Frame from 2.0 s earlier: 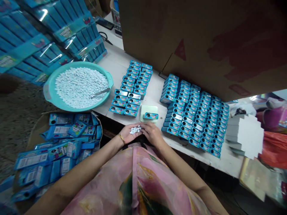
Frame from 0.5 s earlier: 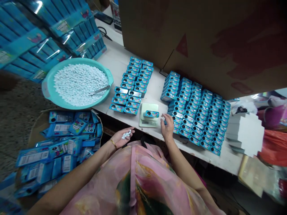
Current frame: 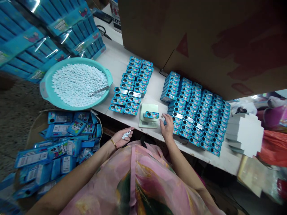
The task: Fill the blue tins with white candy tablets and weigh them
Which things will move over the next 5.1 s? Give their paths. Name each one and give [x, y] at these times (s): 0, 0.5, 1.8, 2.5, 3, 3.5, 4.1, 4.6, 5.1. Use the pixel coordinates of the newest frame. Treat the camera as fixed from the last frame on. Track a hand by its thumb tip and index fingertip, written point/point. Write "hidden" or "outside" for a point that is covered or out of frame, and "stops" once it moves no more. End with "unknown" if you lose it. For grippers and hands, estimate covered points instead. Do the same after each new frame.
blue candy tin: [151, 116] [156, 85] [158, 70] stops
blue candy tin: [167, 97] hidden [150, 111] [153, 112] [153, 112] [154, 109] [161, 108] [162, 109] [155, 110]
handful of white candy tablets: [126, 135] [121, 131] [127, 130] [129, 130] [134, 124] [141, 119] [149, 114] [149, 114] [139, 125]
left hand: [130, 130]/[133, 128] [124, 126]/[126, 124] [129, 125]/[131, 123] [130, 126]/[133, 122] [134, 118]/[138, 116] [148, 107]/[150, 107] [150, 108]/[152, 107] [151, 108]/[153, 107] [140, 120]/[142, 119]
right hand: [161, 120]/[162, 114] [160, 89]/[159, 82] [152, 114]/[150, 112] [164, 115]/[162, 110] [157, 114]/[155, 108] [153, 116]/[146, 112] [160, 117]/[153, 112] [162, 117]/[156, 110] [158, 113]/[158, 109]

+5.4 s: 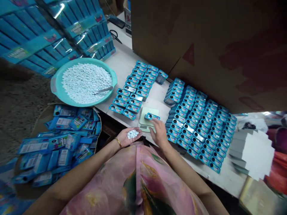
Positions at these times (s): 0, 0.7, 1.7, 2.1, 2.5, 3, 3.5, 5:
handful of white candy tablets: [133, 134] [129, 141] [134, 132] [129, 138] [126, 139] [131, 134] [128, 135] [124, 135]
left hand: [134, 129]/[137, 128] [134, 134]/[134, 135] [136, 126]/[140, 125] [132, 132]/[135, 131] [130, 133]/[133, 133] [133, 129]/[137, 127] [130, 131]/[134, 129] [126, 130]/[130, 128]
right hand: [150, 129]/[148, 121] [131, 145]/[132, 143] [154, 116]/[149, 114] [132, 141]/[132, 140] [132, 139]/[130, 137] [150, 123]/[146, 122] [166, 122]/[164, 122] [154, 122]/[156, 113]

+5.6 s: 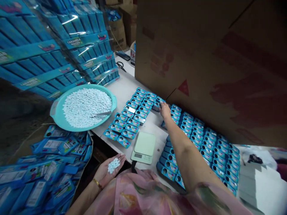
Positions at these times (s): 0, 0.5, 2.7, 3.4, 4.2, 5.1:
blue candy tin: [168, 127] [168, 125] [148, 149] stops
handful of white candy tablets: [114, 165] [118, 164] [119, 175] [121, 171] [118, 175] [118, 171]
left hand: [116, 158]/[119, 151] [121, 157]/[125, 152] [127, 166]/[127, 166] [125, 164]/[130, 162] [125, 163]/[126, 166] [122, 164]/[126, 163]
right hand: [161, 106]/[160, 102] [171, 127]/[169, 126] [122, 177]/[121, 173] [147, 152]/[144, 149] [122, 175]/[122, 171] [149, 160]/[150, 151]

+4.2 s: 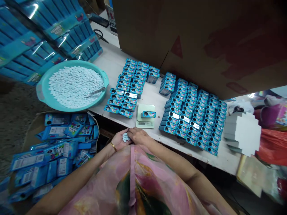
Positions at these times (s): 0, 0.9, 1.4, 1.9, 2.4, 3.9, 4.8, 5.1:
blue candy tin: [148, 114] [148, 114] [149, 114] [139, 121] [149, 113] stops
handful of white candy tablets: [126, 137] [125, 136] [123, 136] [129, 124] [124, 127] [122, 131] [127, 122] [123, 127]
left hand: [130, 129]/[131, 130] [127, 130]/[130, 129] [124, 130]/[127, 128] [131, 117]/[133, 116] [125, 121]/[128, 120] [123, 127]/[127, 124] [128, 117]/[131, 115] [123, 122]/[126, 120]
right hand: [129, 137]/[128, 135] [150, 121]/[149, 115] [151, 117]/[151, 112] [145, 125]/[140, 117] [151, 116]/[151, 112] [151, 119]/[155, 111] [151, 116]/[151, 110] [151, 117]/[153, 110]

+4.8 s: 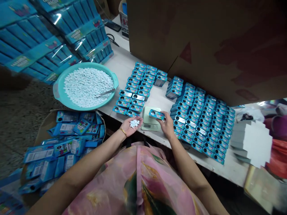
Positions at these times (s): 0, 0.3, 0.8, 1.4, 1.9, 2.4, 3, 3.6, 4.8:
blue candy tin: [157, 115] [156, 116] [156, 116] [156, 116] [151, 118] [151, 119] [154, 120] [152, 121] [155, 113]
handful of white candy tablets: [135, 124] [130, 127] [127, 130] [128, 129] [136, 124] [137, 122] [139, 122] [140, 121] [133, 137]
left hand: [135, 118]/[139, 117] [131, 123]/[134, 121] [129, 126]/[131, 124] [129, 125]/[132, 123] [136, 119]/[139, 117] [139, 117]/[142, 115] [141, 116]/[145, 115] [142, 116]/[145, 115] [135, 132]/[139, 131]
right hand: [159, 119]/[159, 113] [158, 120]/[161, 113] [174, 119]/[177, 114] [162, 121]/[166, 112] [155, 122]/[154, 114] [155, 125]/[152, 116] [157, 127]/[153, 119] [157, 126]/[155, 118] [158, 131]/[155, 130]

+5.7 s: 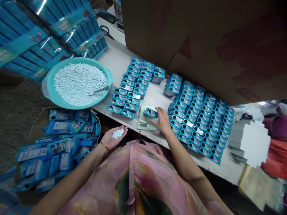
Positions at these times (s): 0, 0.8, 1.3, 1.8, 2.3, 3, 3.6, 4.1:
blue candy tin: [151, 113] [157, 81] stops
blue candy tin: [170, 91] [170, 89] [149, 112] [150, 118] stops
handful of white candy tablets: [118, 133] [117, 131] [121, 129] [125, 137] [123, 140] [129, 137] stops
left hand: [119, 128]/[122, 125] [118, 126]/[120, 122] [122, 125]/[125, 121] [129, 130]/[131, 130] [128, 134]/[129, 134] [133, 132]/[136, 131] [134, 129]/[137, 128] [133, 130]/[136, 128]
right hand: [153, 119]/[155, 108] [169, 89]/[169, 87] [153, 115]/[150, 113] [129, 139]/[129, 136] [127, 142]/[127, 141] [135, 138]/[132, 136] [135, 137]/[132, 131] [137, 134]/[134, 131]

